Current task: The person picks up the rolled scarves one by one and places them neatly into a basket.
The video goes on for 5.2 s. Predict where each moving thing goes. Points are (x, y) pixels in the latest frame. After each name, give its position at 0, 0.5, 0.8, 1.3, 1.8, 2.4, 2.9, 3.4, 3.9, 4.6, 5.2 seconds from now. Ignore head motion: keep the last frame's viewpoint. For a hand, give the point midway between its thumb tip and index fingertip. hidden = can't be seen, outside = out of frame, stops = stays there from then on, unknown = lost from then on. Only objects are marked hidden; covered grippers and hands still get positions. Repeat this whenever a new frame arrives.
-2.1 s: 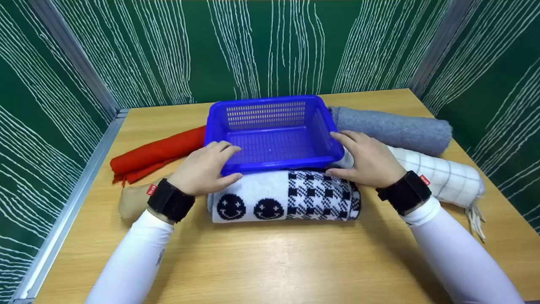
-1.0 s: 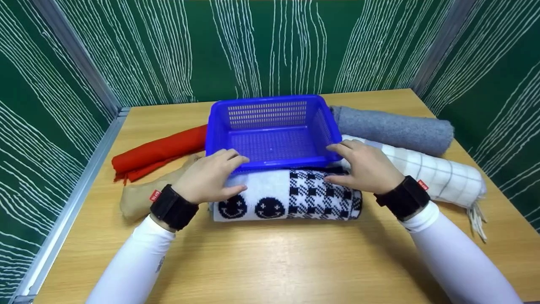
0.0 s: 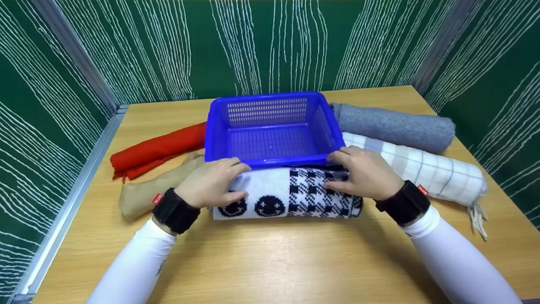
left hand: (260, 181) (260, 184) (262, 186) (267, 189) stops
right hand: (336, 173) (334, 177) (331, 178) (327, 184) (325, 187) (324, 188) (326, 191) (325, 190) (330, 189) (333, 185) (335, 183)

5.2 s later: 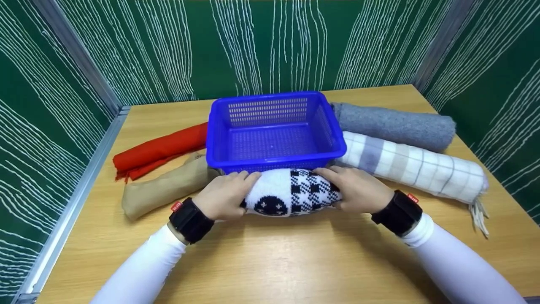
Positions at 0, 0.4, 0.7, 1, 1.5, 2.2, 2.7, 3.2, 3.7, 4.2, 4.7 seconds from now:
black-and-white rolled scarf with smiley and houndstooth pattern: (289, 193) (289, 191) (289, 191) (289, 190) (291, 189) (293, 186) (293, 183) (294, 181) (295, 179) (294, 176) (294, 170)
left hand: (266, 191) (266, 189) (266, 189) (267, 188) (266, 186) (267, 185) (265, 182) (265, 180) (265, 179) (264, 174) (265, 169)
right hand: (335, 183) (337, 181) (338, 181) (338, 180) (341, 180) (343, 177) (344, 174) (345, 173) (345, 171) (344, 168) (345, 162)

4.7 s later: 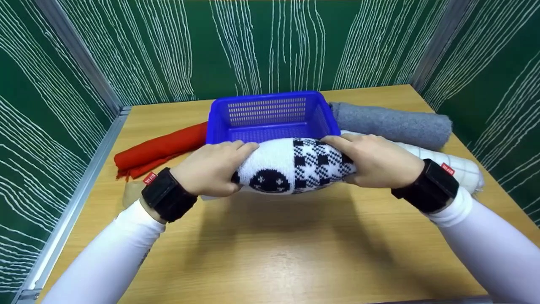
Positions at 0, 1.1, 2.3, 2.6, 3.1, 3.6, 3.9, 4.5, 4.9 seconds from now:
black-and-white rolled scarf with smiley and houndstooth pattern: (292, 166) (291, 153) (286, 143) (285, 140) (284, 137) (283, 133) (283, 131) stops
left hand: (263, 165) (261, 153) (260, 143) (258, 141) (257, 139) (257, 135) (258, 132) stops
right hand: (342, 158) (343, 144) (338, 134) (334, 133) (332, 129) (332, 125) (332, 124) (331, 119) (330, 119)

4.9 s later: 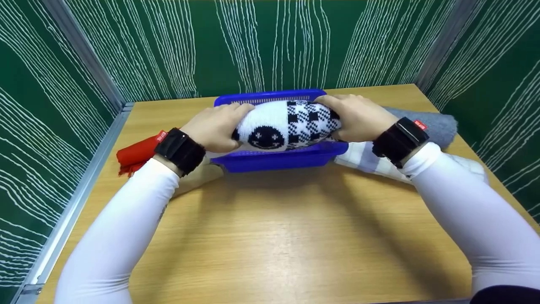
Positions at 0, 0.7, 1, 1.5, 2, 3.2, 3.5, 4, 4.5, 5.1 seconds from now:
black-and-white rolled scarf with smiley and houndstooth pattern: (285, 126) (286, 126) (286, 127) (284, 128) (283, 130) (280, 134) (280, 135) stops
left hand: (261, 126) (263, 125) (262, 126) (262, 129) (262, 131) (260, 134) (260, 135) stops
right hand: (334, 118) (334, 118) (333, 120) (331, 121) (329, 122) (325, 127) stops

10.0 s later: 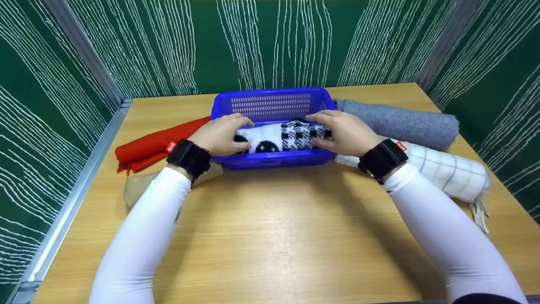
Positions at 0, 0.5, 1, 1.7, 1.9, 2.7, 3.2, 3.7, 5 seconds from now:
left hand: (263, 135) (266, 137) (272, 136) (288, 135) (292, 136) (312, 142) (320, 144) (329, 148) (344, 154)
right hand: (319, 129) (319, 132) (323, 135) (334, 136) (337, 136) (349, 138) (357, 138) (366, 141) (393, 146)

